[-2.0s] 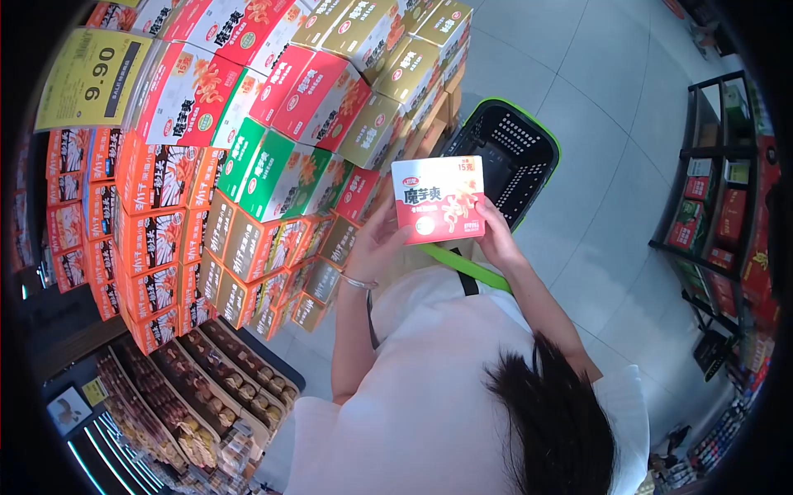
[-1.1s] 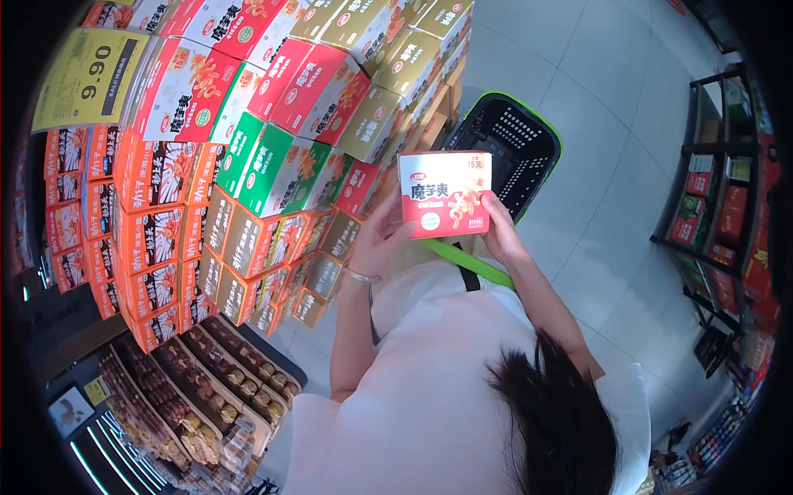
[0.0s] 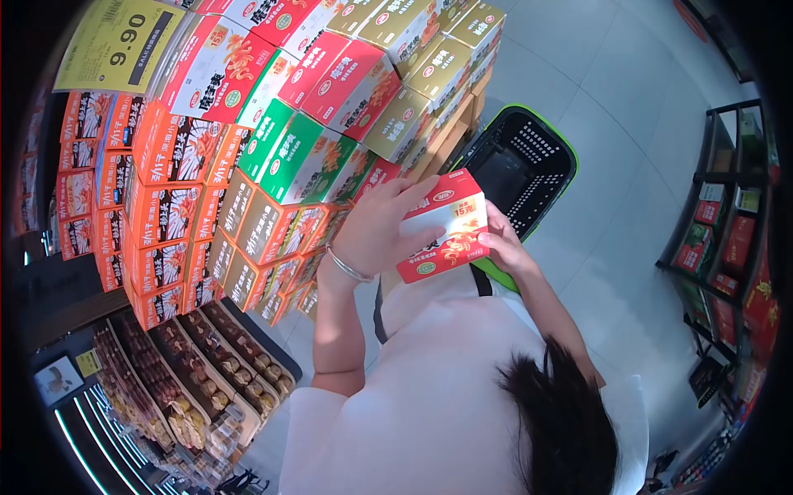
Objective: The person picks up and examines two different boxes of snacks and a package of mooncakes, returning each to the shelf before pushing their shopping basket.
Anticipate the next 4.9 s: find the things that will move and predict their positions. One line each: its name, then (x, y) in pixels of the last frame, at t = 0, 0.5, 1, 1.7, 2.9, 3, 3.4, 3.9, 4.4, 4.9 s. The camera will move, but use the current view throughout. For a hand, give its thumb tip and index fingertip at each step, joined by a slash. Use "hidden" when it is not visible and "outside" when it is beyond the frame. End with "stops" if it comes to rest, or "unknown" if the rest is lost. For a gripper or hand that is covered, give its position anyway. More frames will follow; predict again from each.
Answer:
red and white konjac snack box: (440, 226) (390, 225) (367, 183) (370, 174) (364, 179) (360, 185) stops
black shopping basket with green handle: (513, 171) (513, 171) (513, 171) (513, 171) (497, 177) (497, 176) (495, 170) (492, 175) (516, 168) (516, 168)
left hand: (436, 234)/(432, 181) (383, 258)/(362, 200) (371, 203)/(342, 174) (371, 192)/(346, 166) (370, 198)/(347, 180) (382, 219)/(368, 203) (415, 235)/(418, 235) (394, 216)/(389, 228) (392, 219)/(391, 229) (396, 213)/(390, 218)
right hand: (478, 235)/(463, 200) (439, 234)/(425, 198) (452, 216)/(435, 207) (459, 215)/(444, 209) (447, 247)/(447, 227) (455, 250)/(458, 233) (464, 240)/(464, 237) (459, 259)/(457, 256) (419, 197)/(416, 193) (412, 204)/(406, 194)

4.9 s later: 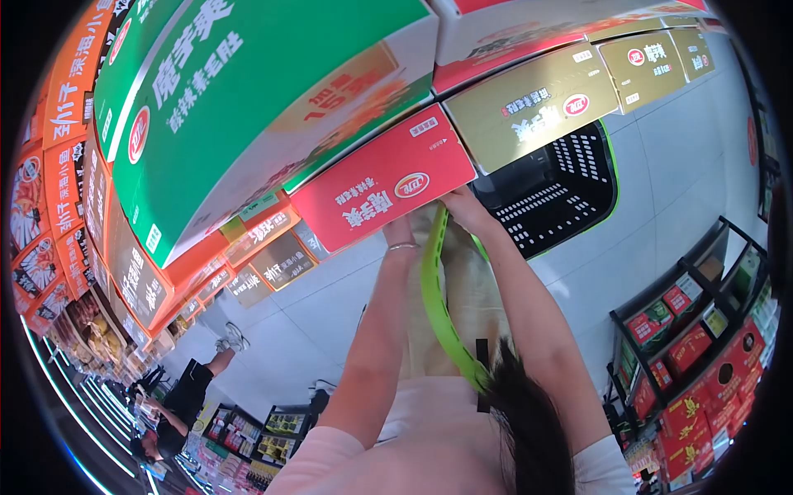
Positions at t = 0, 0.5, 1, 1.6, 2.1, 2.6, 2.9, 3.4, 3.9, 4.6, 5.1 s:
orange fish snack box with blue top: hidden (415, 206) (415, 218) (370, 279) (393, 367) (508, 387) (520, 383) (519, 364) (520, 378) (536, 391) (548, 405)
left hand: (399, 191)/(385, 188) (396, 215)/(406, 209) (429, 227)/(404, 214) (380, 311)/(343, 293) (301, 396)/(336, 339) (505, 373)/(501, 346) (526, 368)/(514, 340) (529, 356)/(513, 329) (534, 385)/(531, 330) (542, 442)/(584, 382) (561, 454)/(602, 407)
right hand: (433, 196)/(428, 171) (438, 206)/(438, 179) (440, 209)/(436, 189) (470, 260)/(458, 245) (537, 337)/(523, 324) (592, 380)/(567, 341) (579, 391)/(568, 344) (570, 369)/(525, 340) (573, 378)/(532, 346) (559, 370)/(526, 344) (569, 370)/(534, 346)

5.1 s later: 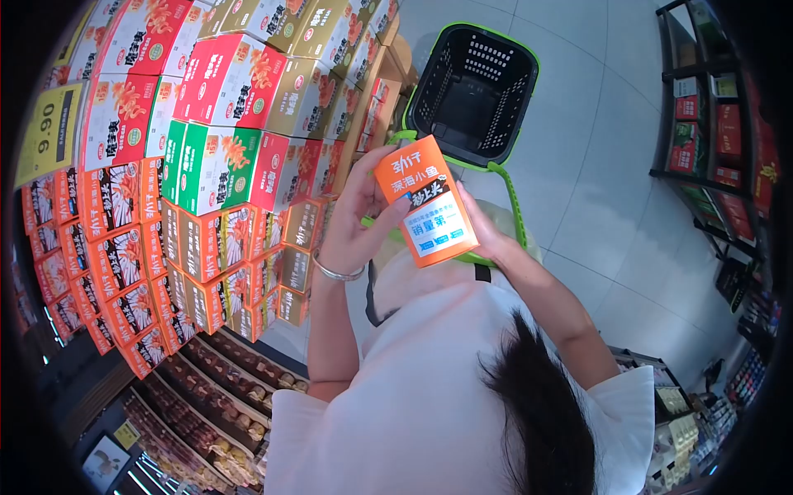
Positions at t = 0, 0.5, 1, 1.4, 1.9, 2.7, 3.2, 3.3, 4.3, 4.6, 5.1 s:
orange fish snack box with blue top: (426, 202) (430, 208) (432, 211) (420, 211) (396, 218) (328, 270) (334, 235) (346, 213) (353, 188) (354, 187) (358, 195)
left hand: (408, 204)/(389, 149) (415, 216)/(395, 154) (415, 221)/(396, 159) (401, 218)/(372, 157) (353, 209)/(340, 196) (331, 293)/(267, 242) (348, 240)/(313, 223) (365, 221)/(332, 204) (374, 179)/(346, 174) (373, 181)/(345, 175) (376, 211)/(369, 218)
right hand: (459, 178)/(420, 187) (456, 183)/(417, 194) (455, 186)/(415, 198) (457, 186)/(420, 197) (451, 213)/(426, 192) (423, 201)/(396, 206) (363, 221)/(358, 199) (361, 224)/(354, 209) (362, 176)/(361, 164) (359, 182)/(358, 170) (353, 181)/(360, 173)

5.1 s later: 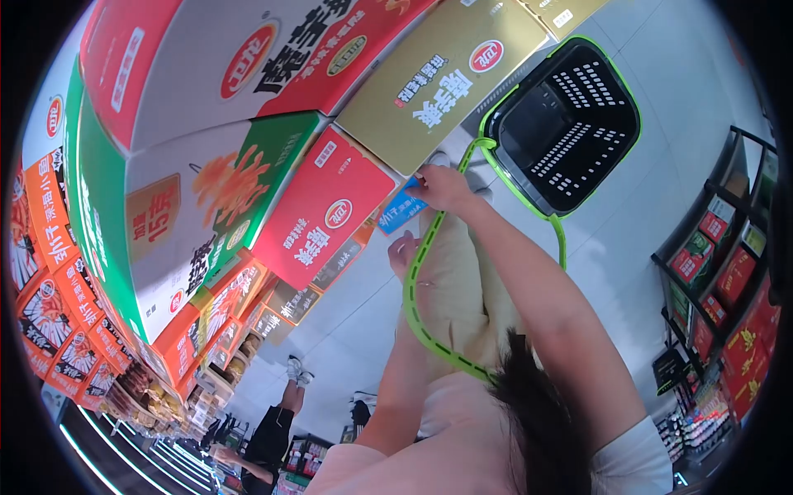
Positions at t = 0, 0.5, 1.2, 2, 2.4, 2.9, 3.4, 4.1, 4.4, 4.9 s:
orange fish snack box with blue top: (401, 207) (398, 207) (390, 200) (397, 189) (396, 189) (410, 186) (406, 188) (407, 189) (408, 189) hidden
left hand: (415, 234)/(399, 234) (383, 212)/(398, 207) (384, 202)/(391, 200) (382, 199)/(388, 193) (382, 200)/(387, 194) (384, 198)/(391, 193) (384, 200)/(385, 195) (386, 199)/(387, 195) (386, 199)/(388, 195) (406, 254)/(428, 245)
right hand: (409, 195)/(420, 183) (413, 192)/(417, 181) (443, 197)/(434, 185) (443, 198)/(436, 189) (442, 198)/(436, 190) (444, 195)/(434, 180) (442, 197)/(414, 172) (441, 199)/(414, 172) (442, 199)/(414, 173) (458, 202)/(459, 176)

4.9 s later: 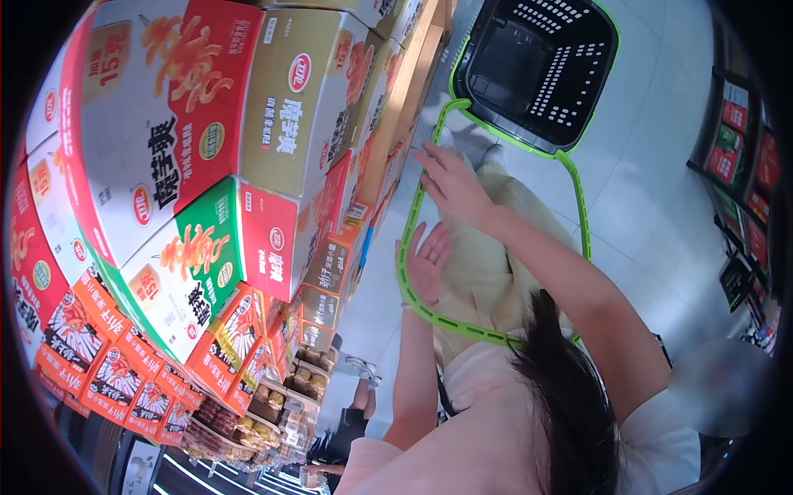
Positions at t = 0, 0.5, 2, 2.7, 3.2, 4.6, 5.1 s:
black shopping basket with green handle: (535, 72) (535, 72) (561, 71) (523, 79) (508, 91) (497, 127) (497, 127)
left hand: (399, 240)/(423, 224) (421, 311)/(448, 285) (528, 277)/(520, 255) (474, 175)/(453, 151) (469, 180)/(456, 168) (421, 368)/(418, 345) (215, 449)/(205, 449)
right hand: (427, 177)/(418, 153) (506, 267)/(493, 265) (650, 193)/(641, 197) (611, 110)/(615, 103) (582, 111)/(590, 106) (548, 199)/(540, 192) (490, 238)/(488, 219)

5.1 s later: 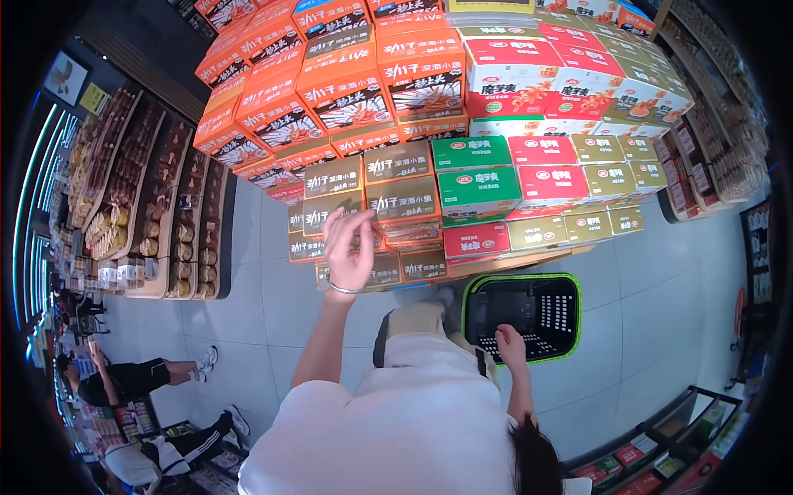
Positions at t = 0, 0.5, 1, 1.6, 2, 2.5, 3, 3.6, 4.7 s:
orange fish snack box: hidden outside outside outside outside outside outside (445, 179) (443, 202)
left hand: (369, 226)/(371, 216) (317, 189)/(317, 179) outside outside outside outside outside (423, 165)/(410, 125) (397, 157)/(418, 154)
right hand: (499, 332)/(502, 328) (468, 308)/(474, 298) (482, 183)/(475, 171) (436, 115)/(431, 111) (454, 164)/(443, 160) (462, 204)/(453, 195) (457, 219)/(446, 209) (493, 206)/(502, 156) (490, 209)/(484, 190)

